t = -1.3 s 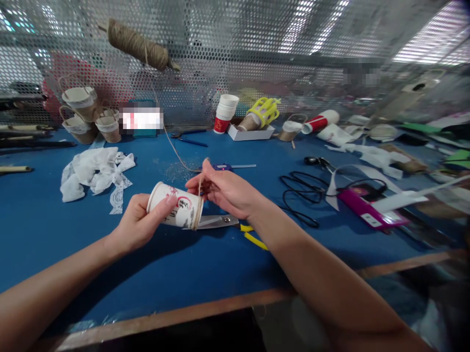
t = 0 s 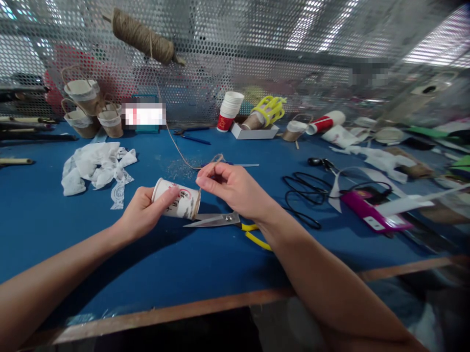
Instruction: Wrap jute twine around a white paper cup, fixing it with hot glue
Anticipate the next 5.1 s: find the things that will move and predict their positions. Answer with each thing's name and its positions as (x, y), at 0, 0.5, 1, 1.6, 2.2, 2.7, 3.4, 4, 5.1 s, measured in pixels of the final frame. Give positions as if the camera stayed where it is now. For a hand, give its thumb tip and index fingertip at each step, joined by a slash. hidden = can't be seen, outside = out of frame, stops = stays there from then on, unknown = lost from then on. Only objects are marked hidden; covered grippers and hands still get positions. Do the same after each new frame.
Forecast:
white printed paper cup: (178, 199) (178, 200) (176, 199) (178, 201) (168, 192) stops
jute twine strand: (198, 169) (200, 169) (200, 169) (200, 170) (188, 170) stops
left hand: (180, 190)/(180, 209) (179, 193)/(176, 213) (178, 192)/(177, 212) (178, 190)/(177, 210) (169, 176)/(175, 191) (172, 179)/(174, 197) (173, 181)/(174, 198) (169, 173)/(172, 189) (170, 172)/(174, 189)
right hand: (196, 180)/(201, 184) (194, 184)/(197, 187) (195, 183)/(198, 188) (194, 184)/(199, 186) (190, 193)/(190, 196) (190, 197)/(191, 200) (191, 196)/(192, 201) (188, 194)/(188, 197) (188, 195)/(192, 199)

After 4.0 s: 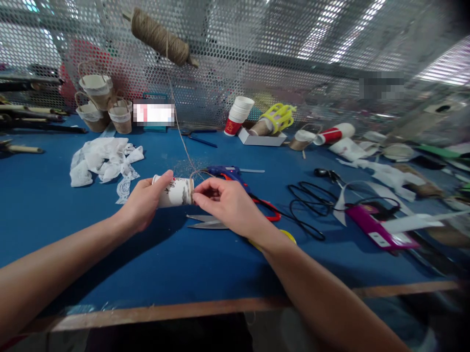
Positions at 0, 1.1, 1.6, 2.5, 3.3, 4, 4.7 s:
white printed paper cup: (173, 192) (175, 190) (179, 190) (184, 196) (182, 202) (175, 190) (175, 191)
blue hot glue gun: (229, 173) (229, 173) (229, 173) (229, 173) (229, 173) (227, 164) (234, 188)
jute twine strand: (195, 171) (195, 170) (195, 169) (193, 170) (193, 165) stops
left hand: (177, 172)/(178, 188) (178, 171)/(181, 189) (186, 183)/(188, 190) (192, 200)/(191, 213) (187, 187)/(185, 208) (179, 178)/(176, 193) (175, 176)/(178, 191)
right hand: (195, 194)/(194, 197) (194, 196)/(198, 199) (206, 176)/(201, 180) (198, 186)/(199, 187) (204, 177)/(201, 179) (232, 178)/(232, 169) (225, 201)/(239, 211)

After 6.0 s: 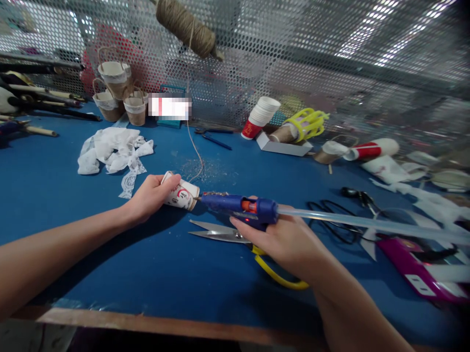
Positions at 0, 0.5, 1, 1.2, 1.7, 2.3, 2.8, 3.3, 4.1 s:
blue hot glue gun: (243, 207) (243, 207) (244, 202) (248, 204) (261, 204) (263, 201) (262, 203) (261, 206) (268, 201)
right hand: (236, 215)/(243, 222) (237, 213)/(237, 216) (238, 212)/(236, 213) (239, 214)/(250, 228) (249, 216)/(247, 222) (257, 214)/(245, 222) unknown

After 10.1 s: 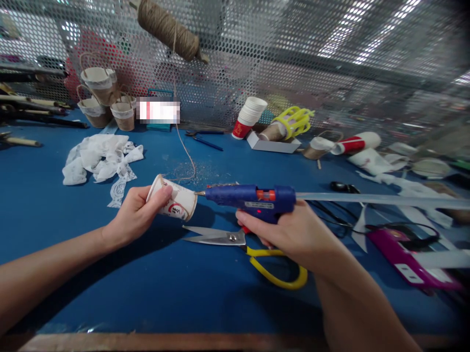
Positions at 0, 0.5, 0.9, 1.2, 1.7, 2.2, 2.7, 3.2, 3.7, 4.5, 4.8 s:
white printed paper cup: (173, 199) (172, 199) (174, 200) (173, 199) (172, 197) (172, 196) (173, 198) (168, 193) (169, 192) (181, 217) (181, 215)
blue hot glue gun: (254, 198) (252, 198) (249, 199) (251, 198) (250, 207) (250, 207) (251, 197) (250, 168) (231, 172) (233, 175) (235, 178)
jute twine strand: (193, 167) (193, 167) (194, 168) (194, 167) (194, 168) (194, 168) (194, 168) (190, 168) (187, 166) (196, 156) (224, 160)
left hand: (173, 189)/(174, 208) (172, 189)/(178, 207) (172, 193)/(175, 212) (173, 191)/(176, 210) (170, 185)/(175, 201) (170, 185)/(177, 201) (173, 190)/(174, 208) (168, 180)/(172, 197) (167, 180)/(171, 197) (183, 203)/(185, 221) (186, 201)/(188, 217)
right hand: (237, 214)/(256, 233) (237, 212)/(254, 231) (237, 213)/(256, 231) (237, 212)/(254, 232) (243, 225)/(237, 234) (245, 222)/(232, 229) (235, 212)/(256, 230) (244, 176)/(247, 184) (232, 172)/(239, 175) (196, 180)/(192, 184) (236, 171)/(229, 175)

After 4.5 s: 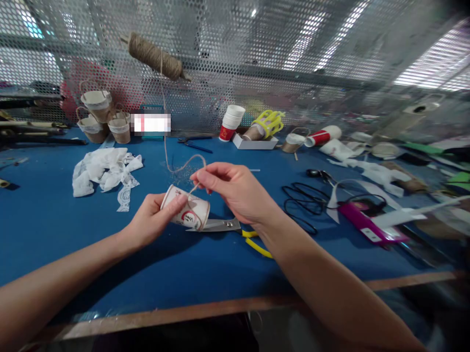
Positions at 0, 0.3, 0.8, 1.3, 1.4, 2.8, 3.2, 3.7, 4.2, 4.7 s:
white printed paper cup: (186, 209) (185, 207) (188, 211) (187, 212) (188, 212) (178, 197) (185, 202) (185, 205) stops
jute twine strand: (193, 157) (214, 159) (207, 161) (206, 166) (206, 166) (195, 182) (200, 180) (199, 166) stops
left hand: (186, 197)/(189, 214) (188, 195)/(191, 209) (193, 206)/(192, 220) (192, 209)/(192, 223) (192, 210)/(192, 223) (181, 189)/(186, 197) (194, 215)/(196, 215) (194, 211)/(194, 219) (194, 208)/(197, 216) (192, 213)/(198, 219)
right hand: (195, 176)/(192, 179) (224, 165)/(219, 170) (214, 169)/(213, 176) (208, 175)/(210, 182) (208, 176)/(210, 184) (209, 179)/(208, 194) (209, 181)/(208, 202) (204, 191)/(205, 195) (206, 191)/(211, 197) (204, 190)/(207, 195)

